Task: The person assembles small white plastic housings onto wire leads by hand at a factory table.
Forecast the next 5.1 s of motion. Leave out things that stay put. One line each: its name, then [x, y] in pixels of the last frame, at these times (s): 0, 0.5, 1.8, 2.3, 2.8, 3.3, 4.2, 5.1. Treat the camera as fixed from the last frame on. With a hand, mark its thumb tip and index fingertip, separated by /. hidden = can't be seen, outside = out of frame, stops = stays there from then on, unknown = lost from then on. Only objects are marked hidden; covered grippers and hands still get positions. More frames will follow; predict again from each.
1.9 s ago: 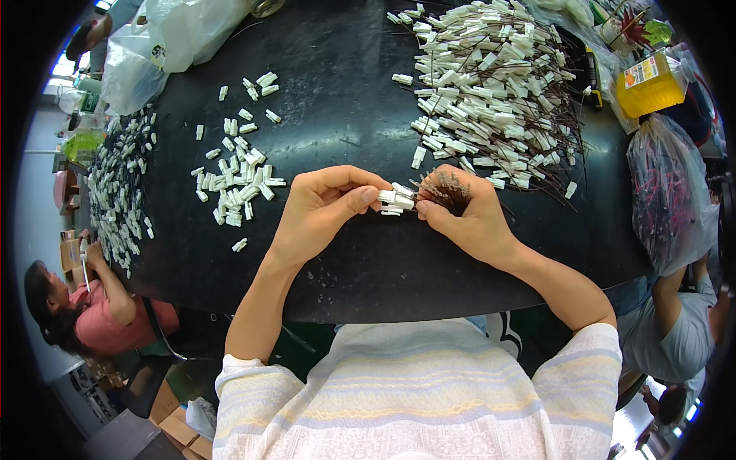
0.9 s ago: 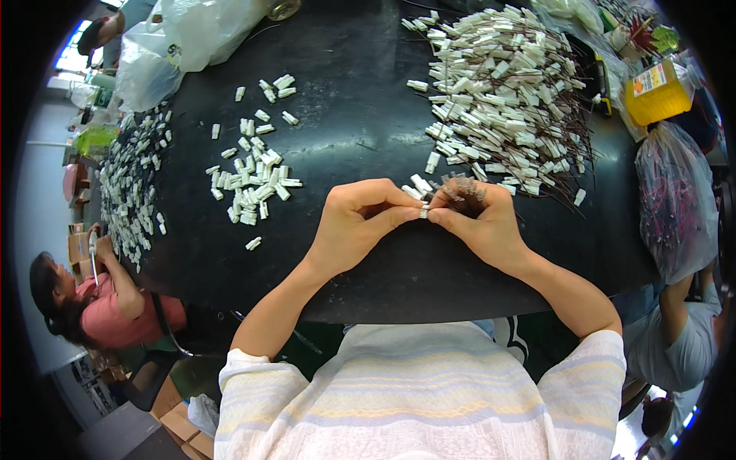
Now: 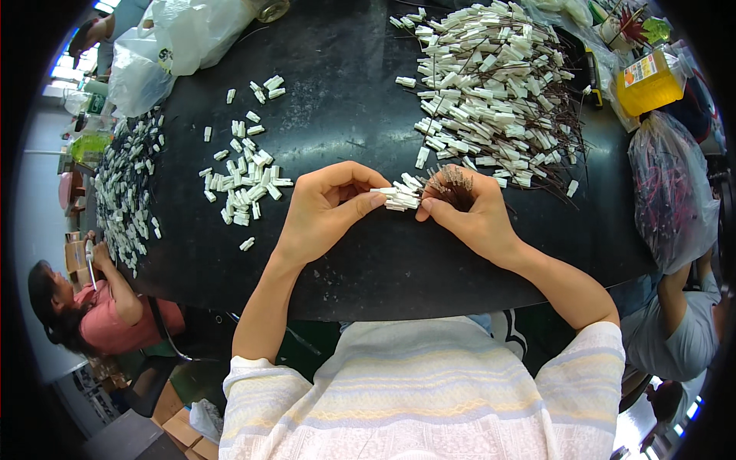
white plastic housing: [385, 192] [400, 198] hidden hidden hidden hidden hidden hidden
white plastic housing: [276, 84] [276, 84] [382, 172] [401, 187] [413, 192] hidden hidden hidden
white plastic housing: [270, 80] [270, 80] [270, 80] [270, 80] [270, 80] [270, 80] [389, 182] [415, 200]
left hand: [382, 199]/[385, 183] [385, 204]/[388, 194] [379, 170]/[381, 161] [390, 180]/[385, 177] [401, 186]/[395, 186] [343, 124]/[349, 115] [382, 164]/[372, 177] [410, 189]/[386, 203]

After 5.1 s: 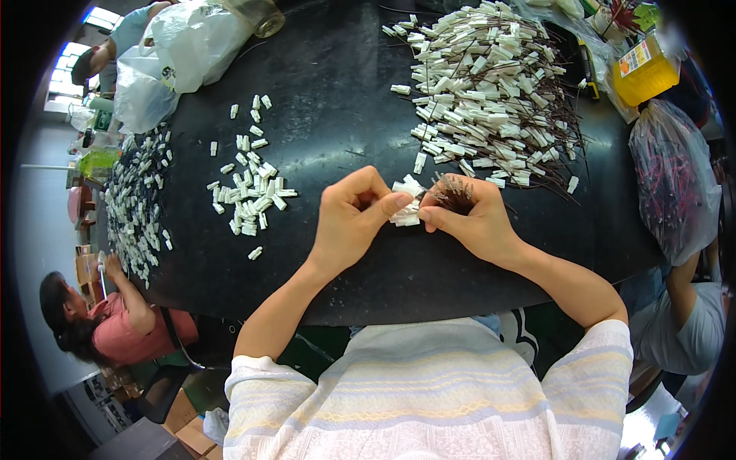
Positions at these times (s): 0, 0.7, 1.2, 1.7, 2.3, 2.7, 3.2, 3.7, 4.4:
white plastic housing: hidden hidden [333, 138] [360, 162] [393, 202] [398, 203] [406, 212] hidden hidden
white plastic housing: [259, 144] [259, 144] [259, 144] [259, 144] [259, 144] [259, 144] [259, 144] [281, 147] [316, 154]
left hand: [409, 195]/[386, 209] [280, 107]/[284, 94] [324, 146]/[317, 137] [349, 169]/[352, 158] [391, 208]/[393, 193] [396, 209]/[392, 200] [399, 216]/[397, 205] [263, 144]/[264, 139] [314, 145]/[316, 140]
right hand: [424, 212]/[429, 213] [441, 200]/[444, 203] [428, 208]/[432, 207] [428, 204]/[431, 207] [426, 206]/[429, 207] [427, 204]/[426, 205] [424, 212]/[426, 212] [429, 204]/[429, 204] [427, 207]/[431, 207]

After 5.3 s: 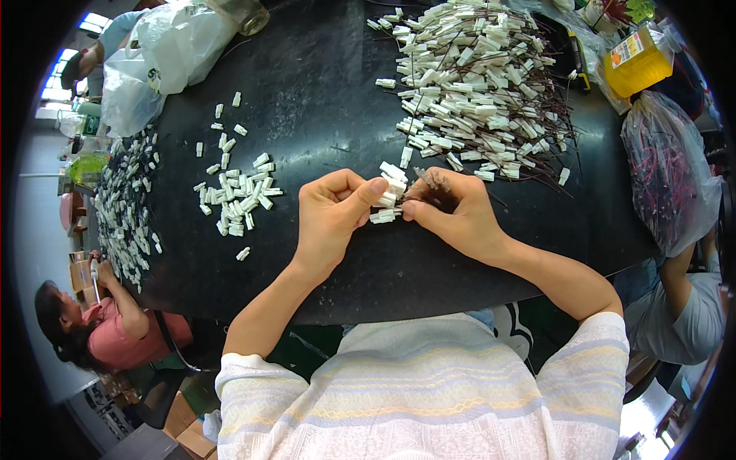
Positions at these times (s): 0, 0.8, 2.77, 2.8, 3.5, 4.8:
white plastic housing: hidden hidden [283, 158] [300, 155] [391, 210] hidden
left hand: [379, 178]/[372, 201] [257, 160]/[254, 151] [282, 162]/[281, 155] [289, 161]/[287, 154] [388, 215]/[385, 203] [366, 174]/[364, 183]
right hand: [409, 208]/[415, 203] [418, 196]/[416, 198] [415, 201]/[417, 201] [414, 201]/[417, 202] [411, 209]/[414, 207] [408, 210]/[415, 210]

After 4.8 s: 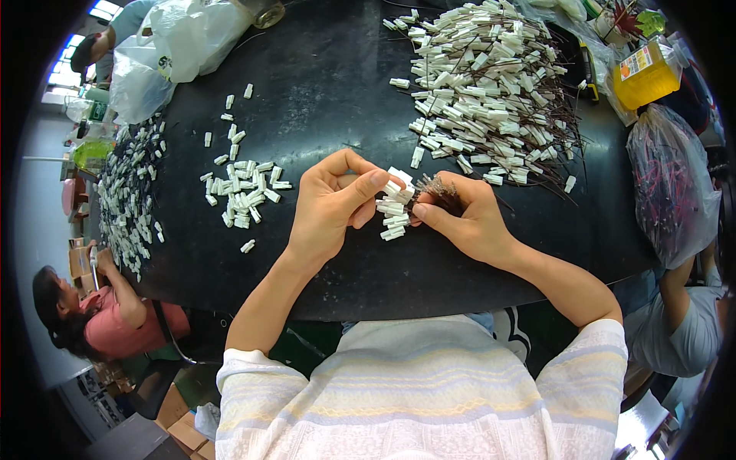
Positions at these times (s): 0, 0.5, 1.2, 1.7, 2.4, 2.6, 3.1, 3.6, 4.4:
white plastic housing: [392, 187] [407, 197] hidden hidden hidden hidden hidden hidden hidden
white plastic housing: hidden hidden hidden [299, 160] [394, 191] [390, 190] [404, 201] hidden hidden
left hand: [380, 172]/[377, 180] [398, 183]/[392, 191] [371, 167]/[369, 152] [296, 166]/[292, 157] [386, 199]/[390, 181] [388, 199]/[387, 182] [384, 206]/[391, 197] [276, 160]/[282, 138] [372, 200]/[379, 189]
right hand: [418, 210]/[425, 210] [420, 210]/[425, 208] [427, 197]/[428, 197] [428, 198]/[429, 197] [420, 210]/[423, 206] [426, 203]/[429, 198] [424, 207]/[425, 202] [432, 199]/[429, 196] [421, 207]/[424, 205]

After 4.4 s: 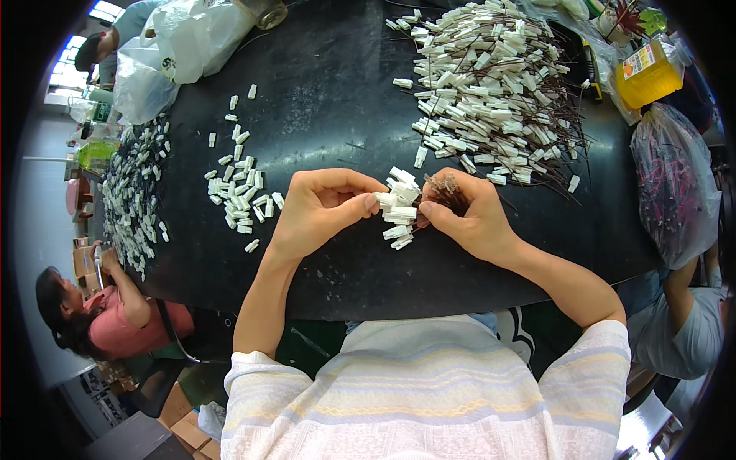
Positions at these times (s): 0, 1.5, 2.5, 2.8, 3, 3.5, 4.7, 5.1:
white plastic housing: [252, 91] [252, 91] [252, 91] [279, 105] [297, 115] [390, 193] hidden hidden
white plastic housing: hidden [239, 130] [239, 130] [239, 130] [239, 130] [239, 130] [351, 177] [387, 198]
left hand: [374, 200]/[381, 189] [372, 172]/[378, 165] [352, 136]/[350, 127] [253, 89]/[248, 86] [299, 102]/[300, 102] [385, 174]/[380, 189] [362, 183]/[356, 172] [384, 202]/[389, 186]

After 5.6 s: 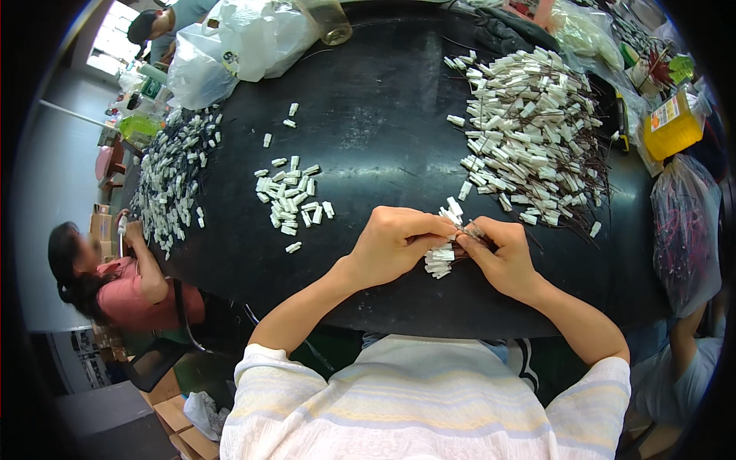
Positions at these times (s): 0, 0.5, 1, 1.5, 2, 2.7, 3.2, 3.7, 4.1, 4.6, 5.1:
white plastic housing: [290, 123] [292, 124] [428, 209] [450, 221] hidden hidden hidden hidden hidden hidden hidden
white plastic housing: [293, 109] [293, 109] [293, 109] [293, 109] [293, 109] [293, 109] [420, 176] [447, 218] [456, 229] hidden hidden
left hand: [443, 237]/[451, 227] [291, 125]/[293, 115] [425, 195]/[425, 195] [446, 204]/[440, 213] [451, 215]/[443, 222] [341, 104]/[335, 100] [414, 180]/[418, 172] [430, 220]/[439, 209] [445, 228]/[452, 219] [418, 207]/[429, 194] [272, 126]/[268, 121]
right hand: [461, 239]/[468, 242] [467, 231]/[464, 232] [458, 236]/[464, 237] [458, 238]/[455, 238] [464, 235]/[466, 232] [470, 231]/[469, 232] [468, 225]/[465, 230] [463, 230]/[463, 234] [466, 231]/[466, 235] [467, 226]/[468, 232] [467, 220]/[458, 227]

